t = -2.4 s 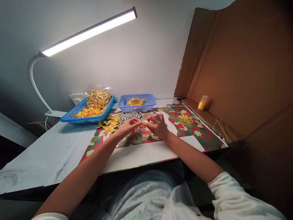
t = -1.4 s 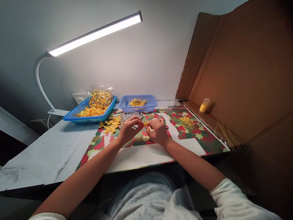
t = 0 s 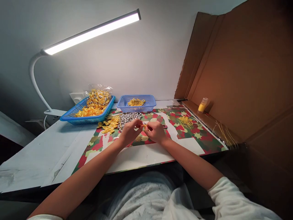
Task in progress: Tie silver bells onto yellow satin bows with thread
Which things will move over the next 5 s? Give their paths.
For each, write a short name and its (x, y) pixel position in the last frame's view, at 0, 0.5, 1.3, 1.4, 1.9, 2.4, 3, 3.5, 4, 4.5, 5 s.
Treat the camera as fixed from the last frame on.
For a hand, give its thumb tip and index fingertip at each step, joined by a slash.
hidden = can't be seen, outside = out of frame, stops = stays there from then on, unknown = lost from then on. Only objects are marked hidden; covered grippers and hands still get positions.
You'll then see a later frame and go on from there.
yellow satin bow with thread: (144, 127) (144, 128) (140, 118) (138, 117) (142, 121) (142, 129) (142, 126) (141, 123) stops
red-handled thread snips: (164, 126) (164, 126) (164, 126) (164, 126) (164, 126) (164, 126) (157, 125) (155, 115) (148, 125) stops
left hand: (142, 127)/(142, 127) (144, 128)/(142, 128) (141, 121)/(138, 116) (140, 120)/(137, 116) (141, 122)/(139, 120) (144, 128)/(143, 127) (143, 126)/(141, 128) (141, 122)/(138, 125) stops
right hand: (146, 127)/(149, 132) (146, 127)/(147, 130) (145, 125)/(145, 121) (150, 122)/(150, 119) (145, 124)/(145, 124) (147, 126)/(148, 129) (156, 126)/(159, 125) (157, 119)/(156, 122) (148, 126)/(150, 129) stops

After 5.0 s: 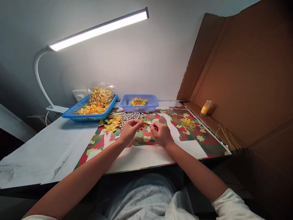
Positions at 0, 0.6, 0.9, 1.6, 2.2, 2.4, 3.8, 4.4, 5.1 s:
yellow satin bow with thread: (143, 122) (144, 123) (142, 122) (143, 123) (144, 122) (145, 123) (147, 131) (145, 128) (144, 127)
red-handled thread snips: (152, 125) (153, 124) (156, 123) hidden hidden hidden (166, 127) stops
left hand: (145, 122)/(142, 125) (145, 122)/(142, 125) (142, 121)/(140, 123) (142, 122)/(139, 126) (142, 123)/(141, 125) (142, 125)/(143, 126) (145, 129)/(140, 132) (143, 124)/(140, 131) (143, 124)/(140, 130)
right hand: (151, 126)/(152, 131) (154, 122)/(155, 128) (157, 123)/(159, 125) (150, 120)/(152, 126) (146, 126)/(148, 129) (147, 126)/(148, 129) (147, 129)/(148, 133) (148, 127)/(149, 132) (147, 125)/(148, 130)

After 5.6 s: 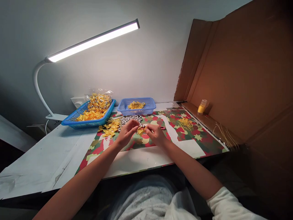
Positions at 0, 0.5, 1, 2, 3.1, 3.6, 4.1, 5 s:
red-handled thread snips: (163, 128) (163, 128) (157, 126) (149, 128) (150, 128) (150, 128) (151, 128) (158, 120)
left hand: (140, 127)/(139, 128) (145, 134)/(142, 134) (142, 133)/(142, 135) (144, 132)/(141, 133) (145, 134)/(144, 127) (145, 134)/(144, 126) (145, 133)/(144, 127) (144, 133)/(140, 131)
right hand: (146, 129)/(149, 134) (148, 127)/(149, 131) (157, 126)/(158, 126) (148, 127)/(151, 132) (149, 131)/(153, 129) (149, 130)/(154, 129) (148, 130)/(153, 130) (157, 121)/(160, 123)

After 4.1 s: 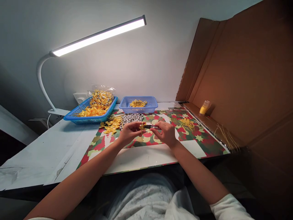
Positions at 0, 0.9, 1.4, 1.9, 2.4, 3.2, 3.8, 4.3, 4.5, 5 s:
yellow satin bow with thread: (142, 126) (143, 126) (144, 127) (145, 130) (148, 128) (145, 125) stops
red-handled thread snips: (152, 127) (160, 119) (161, 126) (170, 129) (170, 129) (154, 126) (154, 126) (154, 127) (154, 127) (164, 124)
left hand: (147, 132)/(146, 125) (146, 131)/(141, 129) (146, 132)/(140, 130) (146, 132)/(145, 132) (147, 130)/(144, 126) (144, 126)/(142, 125) (144, 127)/(142, 127) (144, 128)/(144, 128) (145, 128)/(143, 128) (141, 126)/(142, 126)
right hand: (150, 129)/(154, 128) (159, 120)/(161, 122) (160, 126)/(164, 128) (148, 127)/(147, 130) (150, 125)/(149, 130) (155, 126)/(155, 128) (153, 127)/(154, 129) (153, 127)/(154, 130) (153, 127)/(154, 130) (163, 124)/(164, 124)

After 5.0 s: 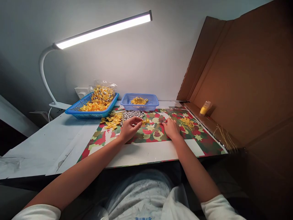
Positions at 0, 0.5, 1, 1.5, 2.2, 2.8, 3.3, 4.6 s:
red-handled thread snips: (164, 122) (169, 127) (169, 127) (169, 127) (169, 127) (166, 125) (155, 122) (155, 125)
left hand: (142, 123)/(142, 123) (148, 127)/(146, 127) (147, 125)/(144, 124) (148, 128)/(145, 126) (147, 127)/(146, 127) (146, 127)/(144, 124) stops
right hand: (163, 122)/(164, 123) (148, 126)/(147, 126) (151, 123)/(149, 124) (150, 124)/(150, 123) (149, 127)/(149, 125) (162, 126)/(167, 125) (156, 123)/(156, 124) (153, 125)/(155, 128)

